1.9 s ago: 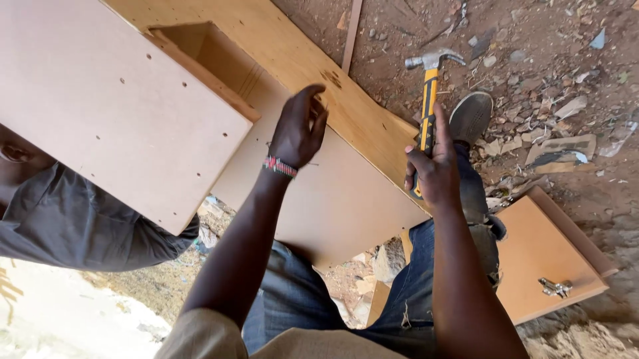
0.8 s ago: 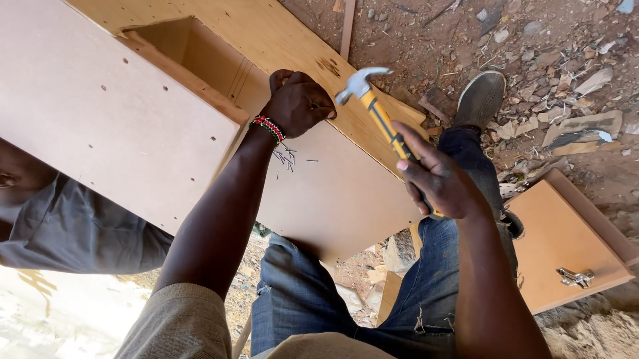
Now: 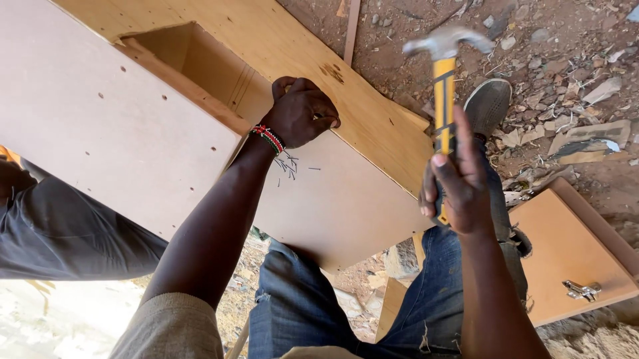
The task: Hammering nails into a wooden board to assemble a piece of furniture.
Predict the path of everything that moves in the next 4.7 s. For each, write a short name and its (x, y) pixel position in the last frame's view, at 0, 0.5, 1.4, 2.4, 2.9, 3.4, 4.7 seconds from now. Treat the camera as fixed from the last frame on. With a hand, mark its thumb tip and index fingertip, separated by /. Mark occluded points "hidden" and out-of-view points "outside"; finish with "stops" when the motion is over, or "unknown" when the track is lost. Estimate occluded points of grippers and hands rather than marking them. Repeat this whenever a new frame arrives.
yellow and black claw hammer: (444, 115) (404, 133) (377, 148) (465, 121) (471, 125) (453, 134) (443, 171)
left hand: (333, 119)/(335, 122) (316, 107)/(337, 84) (313, 112)/(335, 85) (306, 166)/(303, 164) (366, 144)/(375, 139) (372, 147)/(371, 147) (357, 135)/(378, 137)
right hand: (437, 158)/(454, 106) (410, 175)/(413, 129) (394, 193)/(384, 148) (438, 155)/(449, 141) (460, 144)/(454, 131) (463, 171)/(449, 135) (447, 215)/(432, 186)

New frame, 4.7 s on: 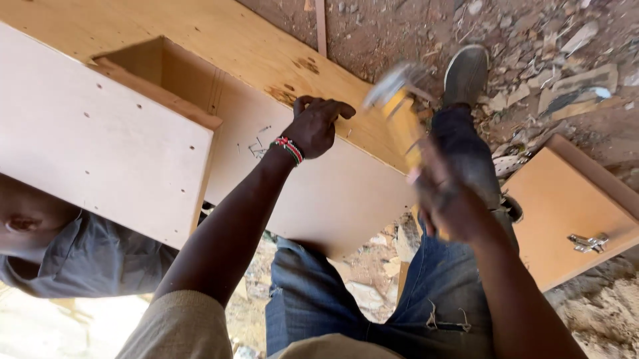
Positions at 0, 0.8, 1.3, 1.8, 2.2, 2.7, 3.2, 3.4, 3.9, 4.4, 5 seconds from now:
yellow and black claw hammer: (407, 135) (391, 153) (384, 162) (455, 309) (441, 203) (433, 204) (451, 208) (462, 200) (456, 194) (451, 175) (450, 164)
left hand: (331, 119)/(352, 117) (325, 128)/(348, 118) (329, 126)/(349, 116) (324, 118)/(354, 109) (333, 120)/(343, 110) (264, 136)/(261, 135) (258, 143)/(254, 144) (313, 146)/(314, 134) (374, 142)/(377, 141) (383, 146)/(379, 144) (381, 147)/(379, 148)
right hand: (417, 176)/(402, 152) (405, 187)/(402, 148) (400, 198)/(397, 158) (433, 347)/(439, 295) (422, 221)/(425, 229) (408, 224)/(413, 229) (424, 220)/(429, 228) (432, 216)/(433, 212) (429, 217)/(429, 213) (450, 219)/(459, 176) (451, 212)/(455, 169)

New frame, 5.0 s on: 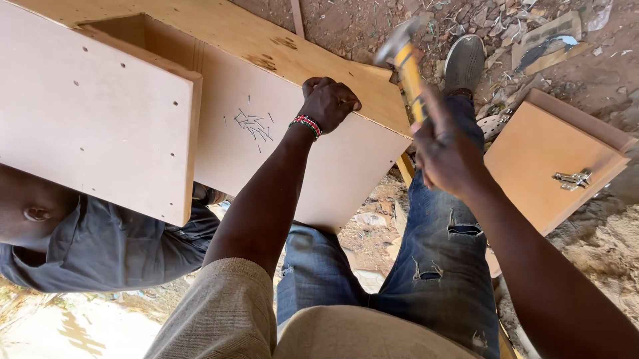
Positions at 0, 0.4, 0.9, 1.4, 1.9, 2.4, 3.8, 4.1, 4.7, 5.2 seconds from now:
yellow and black claw hammer: (413, 90) (404, 113) (456, 68) (400, 114) (441, 145) (447, 158) (458, 116) (464, 102) (436, 132) (504, 85)
left hand: (359, 104)/(357, 106) (357, 105)/(357, 108) (339, 101)/(355, 80) (337, 98)/(353, 77) (307, 94)/(305, 70) (253, 103)/(247, 107) (389, 120)/(389, 123) (390, 121)/(390, 125) (376, 119)/(392, 102) (379, 121)/(394, 100)
right hand: (418, 134)/(420, 97) (422, 143)/(415, 111) (448, 108)/(464, 68) (426, 144)/(414, 116) (437, 185)/(447, 135) (430, 198)/(456, 157) (463, 152)/(464, 118) (472, 136)/(471, 102) (462, 161)/(448, 131) (497, 126)/(513, 86)

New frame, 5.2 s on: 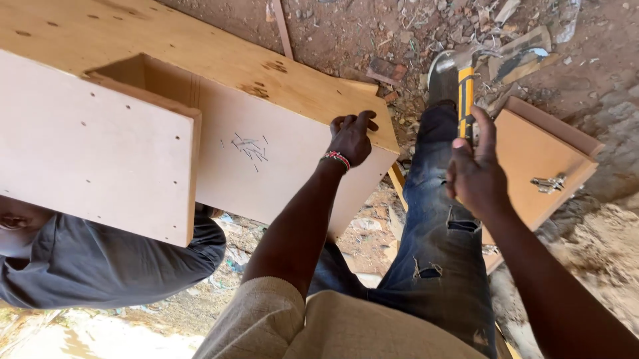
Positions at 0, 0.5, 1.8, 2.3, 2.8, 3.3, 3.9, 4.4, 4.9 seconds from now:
yellow and black claw hammer: (465, 110) (442, 171) (425, 158) (425, 149) (411, 139) (366, 109) (291, 54) (303, 58) (293, 86)
small nail: hidden hidden hidden (256, 84) (269, 91) (266, 91) (263, 89) (263, 91) hidden
left hand: (361, 138)/(374, 117) (360, 138)/(376, 118) (251, 130)/(239, 118) (257, 84)/(250, 70) (269, 87)/(259, 76) (264, 88)/(263, 94) (260, 79)/(260, 96) (255, 84)/(262, 93) (229, 81)/(235, 53)
right hand: (461, 147)/(473, 111) (429, 209)/(450, 172) (414, 205)/(422, 176) (413, 197)/(417, 172) (400, 188)/(404, 161) (366, 142)/(362, 134) (298, 88)/(294, 90) (302, 75)/(299, 70) (305, 104)/(302, 101)

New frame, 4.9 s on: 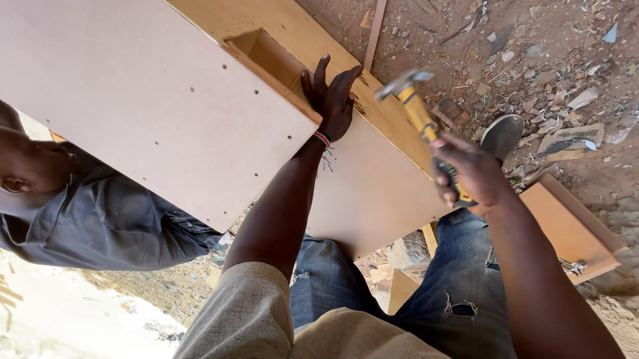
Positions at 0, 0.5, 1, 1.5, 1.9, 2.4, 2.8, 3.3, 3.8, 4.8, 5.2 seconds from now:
yellow and black claw hammer: (423, 125) (463, 105) (426, 143) (512, 215) (486, 225) (476, 234) (480, 238) (478, 236) (469, 238) (469, 235) (473, 232)
bunch of small nails: (327, 159) (327, 159) (327, 159) (327, 159) (327, 159) (324, 159) (325, 152) (326, 170) (322, 186) (323, 166) (324, 165)
left hand: (350, 93)/(360, 65) (349, 92)/(363, 67) (351, 93)/(363, 71) (347, 111)/(319, 75) (339, 169)/(315, 153) (337, 158)/(313, 150) (327, 153)/(321, 152) (319, 153)/(312, 154) (315, 185)/(319, 179) (327, 157)/(317, 161) (319, 164)/(318, 165)
right hand: (436, 148)/(420, 139) (444, 139)/(443, 137) (433, 170)/(424, 164) (480, 258)/(492, 243) (467, 271)/(473, 247) (462, 278)/(467, 251) (464, 280)/(468, 254) (463, 280)/(467, 255) (456, 279)/(461, 253) (456, 278)/(461, 252) (459, 272)/(464, 252)

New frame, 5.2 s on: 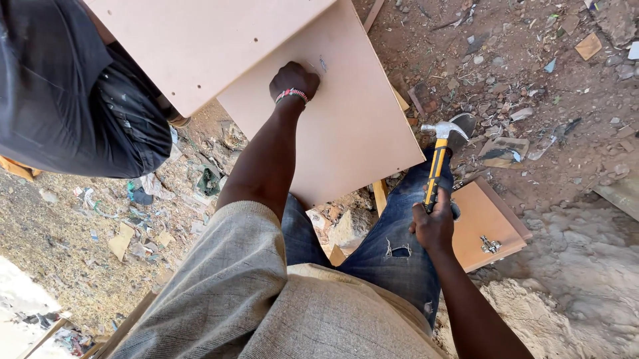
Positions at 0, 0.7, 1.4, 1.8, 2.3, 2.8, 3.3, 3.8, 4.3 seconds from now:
yellow and black claw hammer: (436, 168) (436, 168) (439, 165) (442, 163) (446, 154) (398, 191) hidden hidden hidden
bunch of small nails: (313, 76) (315, 83) (319, 65) (310, 84) (296, 154) (322, 243) outside hidden hidden
left hand: (306, 79)/(303, 84) (321, 59)/(300, 83) (326, 63)/(316, 61) (311, 79)/(312, 88) (289, 155)/(294, 159) (312, 248)/(315, 242) outside unknown
right hand: (417, 203)/(424, 189) (418, 203)/(422, 189) (418, 203)/(425, 183) (422, 202)/(428, 181) (424, 184)/(429, 168) (350, 269)/(347, 237) outside unknown

